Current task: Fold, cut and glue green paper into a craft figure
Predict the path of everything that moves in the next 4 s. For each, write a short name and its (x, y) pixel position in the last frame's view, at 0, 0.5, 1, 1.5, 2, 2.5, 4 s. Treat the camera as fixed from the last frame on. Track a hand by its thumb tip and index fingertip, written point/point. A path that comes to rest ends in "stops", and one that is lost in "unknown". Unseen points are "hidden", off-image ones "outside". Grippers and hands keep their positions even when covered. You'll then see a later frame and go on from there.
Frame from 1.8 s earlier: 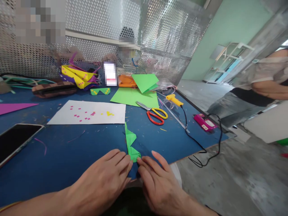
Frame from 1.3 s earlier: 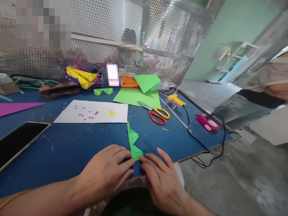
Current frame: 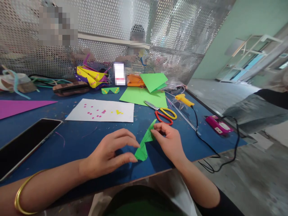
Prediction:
folded green paper figure: (145, 142) (130, 161) (130, 164) (132, 161) (132, 157) (135, 153) (139, 130)
left hand: (137, 148)/(139, 147) (134, 141)/(135, 148) (135, 143)/(136, 147) (134, 142)/(134, 147) (134, 140)/(135, 142) (134, 138)/(130, 141) (132, 131)/(132, 125)
right hand: (153, 131)/(152, 131) (137, 141)/(134, 142) (137, 143)/(134, 143) (144, 138)/(137, 136) (141, 141)/(136, 141) (141, 150)/(131, 147) (151, 127)/(149, 127)

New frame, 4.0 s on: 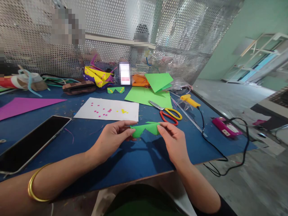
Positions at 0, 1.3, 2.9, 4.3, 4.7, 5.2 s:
folded green paper figure: (145, 129) (129, 128) (121, 127) stops
yellow hot glue gun: (189, 100) (189, 100) (178, 97) (149, 128) stops
left hand: (138, 130)/(137, 123) (136, 121)/(133, 131) (128, 119)/(127, 121) stops
right hand: (157, 126)/(155, 126) (155, 119)/(152, 117) (170, 105)/(168, 100) (145, 132)/(146, 131) (147, 132)/(148, 132) (148, 132)/(148, 132)

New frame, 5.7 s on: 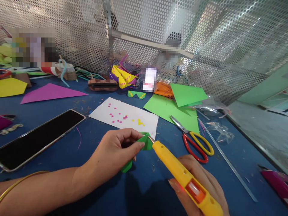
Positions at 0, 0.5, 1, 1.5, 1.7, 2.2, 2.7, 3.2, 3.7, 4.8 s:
yellow hot glue gun: (183, 176) (183, 176) (184, 176) (184, 175) (184, 175) (184, 176) (184, 176) (184, 178) (183, 177) (222, 126)
right hand: (175, 176)/(176, 178) (175, 175)/(176, 176) (173, 176)/(178, 179) (173, 176)/(177, 179) (173, 176)/(177, 177) (173, 176)/(177, 178) (173, 176)/(178, 179) (174, 176)/(177, 181) (172, 176)/(178, 181) (219, 130)/(221, 128)

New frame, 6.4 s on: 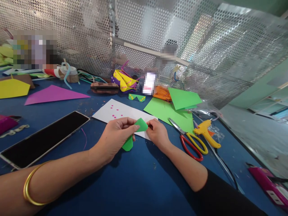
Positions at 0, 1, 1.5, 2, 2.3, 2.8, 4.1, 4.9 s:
folded green paper figure: (135, 133) (135, 134) (135, 135) (136, 137) (137, 138) (137, 138) (138, 138) (140, 138)
yellow hot glue gun: (206, 131) (206, 131) (206, 131) (206, 131) (206, 131) (206, 131) (204, 128) (177, 167)
left hand: (142, 125)/(140, 128) (142, 126)/(141, 128) (143, 129)/(142, 130) (144, 131)/(143, 133) (145, 131)/(145, 133) stops
right hand: (148, 127)/(145, 128) (147, 128)/(145, 128) (150, 124)/(150, 127) (146, 127)/(147, 130) (145, 127)/(148, 130) (148, 126)/(150, 129) (206, 135)/(208, 130) (169, 169)/(167, 161)

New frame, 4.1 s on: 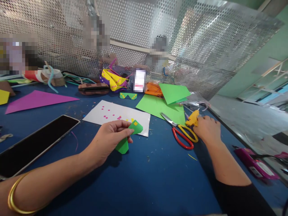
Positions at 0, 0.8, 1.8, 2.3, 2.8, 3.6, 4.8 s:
yellow hot glue gun: (194, 119) (166, 156) (162, 155) (163, 155) (163, 155) (162, 156) (200, 117)
right hand: (196, 125)/(198, 120) (159, 159)/(156, 153) (157, 157)/(157, 155) (157, 156)/(159, 156) (157, 155)/(160, 157) (157, 157)/(158, 156) (199, 122)/(202, 120)

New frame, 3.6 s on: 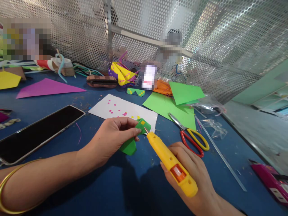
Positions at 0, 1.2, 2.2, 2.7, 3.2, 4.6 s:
folded green paper figure: (135, 136) (135, 134) (119, 109) (120, 111) (124, 115) (133, 127)
yellow hot glue gun: (170, 162) (213, 122) (221, 131) stops
tiny yellow paper cutout: (143, 123) (141, 120) (122, 93) (122, 95) (128, 102) (140, 116)
left hand: (144, 130)/(141, 129) (145, 128)/(140, 128) (127, 101)/(123, 99) (127, 102)/(124, 102) (132, 109)/(129, 108) (140, 124)/(139, 125)
right hand: (164, 163)/(165, 162) (211, 128)/(215, 126) (147, 119)/(144, 120) (132, 117)/(132, 118) (142, 108)/(143, 108) (145, 125)/(146, 123)

